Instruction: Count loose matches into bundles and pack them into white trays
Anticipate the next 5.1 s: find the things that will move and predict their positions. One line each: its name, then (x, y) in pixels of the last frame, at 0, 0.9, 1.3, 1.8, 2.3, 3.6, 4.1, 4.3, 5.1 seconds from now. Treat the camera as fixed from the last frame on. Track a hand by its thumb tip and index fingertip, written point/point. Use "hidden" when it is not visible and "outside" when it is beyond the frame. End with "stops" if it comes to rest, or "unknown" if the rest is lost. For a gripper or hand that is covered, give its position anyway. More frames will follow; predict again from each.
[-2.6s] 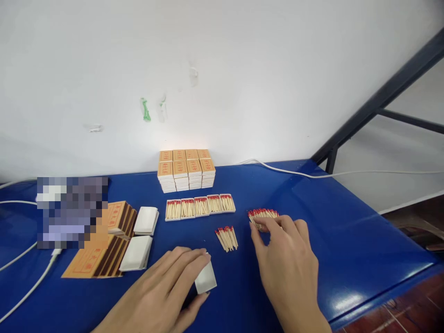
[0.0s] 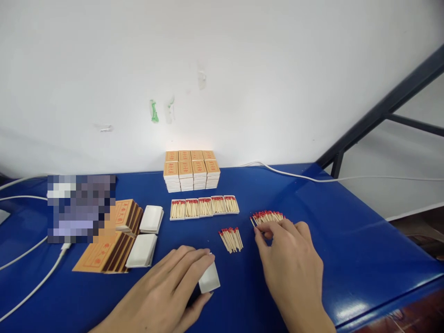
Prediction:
right hand: (259, 225)/(257, 232) (261, 225)/(260, 225) (261, 223)/(261, 227) (263, 223)/(261, 228) (255, 231)/(255, 235) (243, 238)/(243, 246) (257, 227)/(257, 234) (256, 230)/(255, 237) (242, 240)/(246, 252)

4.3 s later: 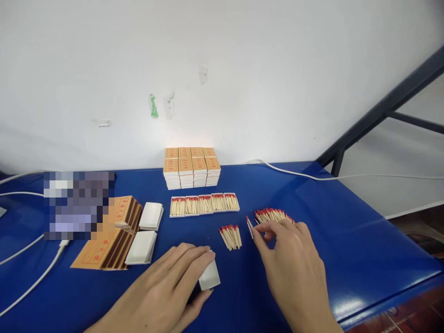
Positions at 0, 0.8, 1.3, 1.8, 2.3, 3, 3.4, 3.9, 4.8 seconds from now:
single red-tipped match: hidden hidden hidden hidden hidden (247, 229) (241, 229) (239, 225) (240, 222)
right hand: (256, 227)/(255, 235) (242, 237)/(246, 249) (255, 230)/(256, 236) (240, 234)/(241, 244) (263, 227)/(262, 232) (252, 228)/(251, 230) (250, 226)/(246, 232) (254, 233)/(254, 236) (249, 225)/(248, 233)

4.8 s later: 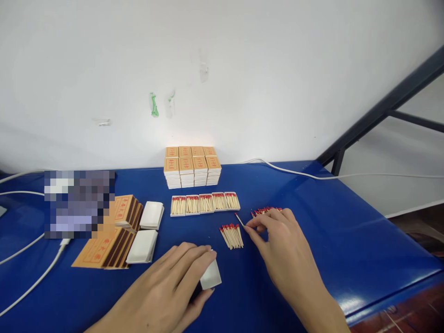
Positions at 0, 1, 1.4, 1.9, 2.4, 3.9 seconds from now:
single red-tipped match: (241, 221) (270, 272) (241, 233) hidden hidden hidden
right hand: (250, 225)/(249, 233) (275, 268)/(282, 286) (247, 232)/(249, 243) (260, 220)/(262, 229) (255, 220)/(257, 230) (248, 230)/(248, 239)

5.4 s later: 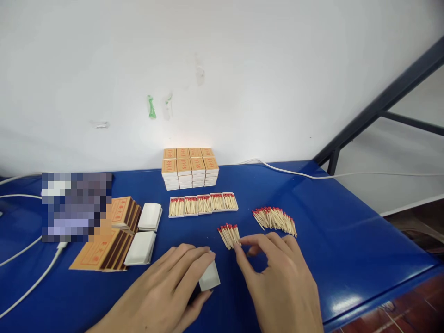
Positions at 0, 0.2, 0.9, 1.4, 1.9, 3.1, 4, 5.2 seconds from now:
right hand: (242, 240)/(243, 250) (257, 229)/(258, 236) (263, 222)/(263, 229) (252, 229)/(253, 239) (244, 235)/(247, 249) (269, 222)/(271, 229) (256, 231)/(258, 239) (259, 233)/(260, 244)

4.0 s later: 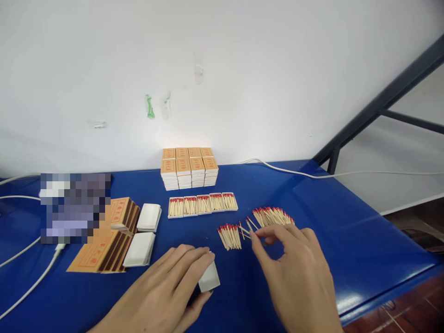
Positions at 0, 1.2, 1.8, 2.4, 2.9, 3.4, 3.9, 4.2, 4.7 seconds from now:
bundle of red-tipped matches: (230, 237) (230, 237) (230, 237) (226, 237) (223, 235) (223, 234) (210, 247) (201, 270) (203, 264)
left hand: (209, 284)/(215, 257) (208, 284)/(215, 257) (205, 285)/(214, 258) (200, 287)/(211, 266) (199, 289)/(208, 258) (197, 300)/(211, 253) (197, 280)/(200, 246) (192, 275)/(196, 235) (196, 270)/(196, 230)
right hand: (257, 231)/(258, 239) (259, 233)/(261, 244) (262, 223)/(263, 231) (222, 236)/(230, 236) (229, 234)/(225, 237) (230, 236)/(225, 237) (216, 252)/(216, 246) (212, 273)/(207, 276) (212, 273)/(197, 267)

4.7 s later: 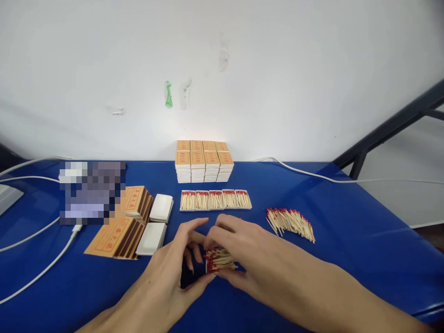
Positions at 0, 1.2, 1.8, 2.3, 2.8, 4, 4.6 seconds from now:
bundle of red-tipped matches: (221, 260) (221, 265) (222, 269) (220, 270) (216, 262) (219, 265) (217, 262)
left hand: (208, 265)/(210, 224) (211, 260)/(222, 256) (197, 275)/(225, 261) (218, 276)/(224, 262) (211, 268)/(218, 247) (209, 271)/(231, 258) (213, 272)/(219, 240)
right hand: (226, 270)/(211, 262) (227, 278)/(227, 270) (228, 270)/(226, 266) (230, 273)/(227, 267) (243, 223)/(244, 229) (237, 235)/(244, 232) (242, 229)/(242, 235)

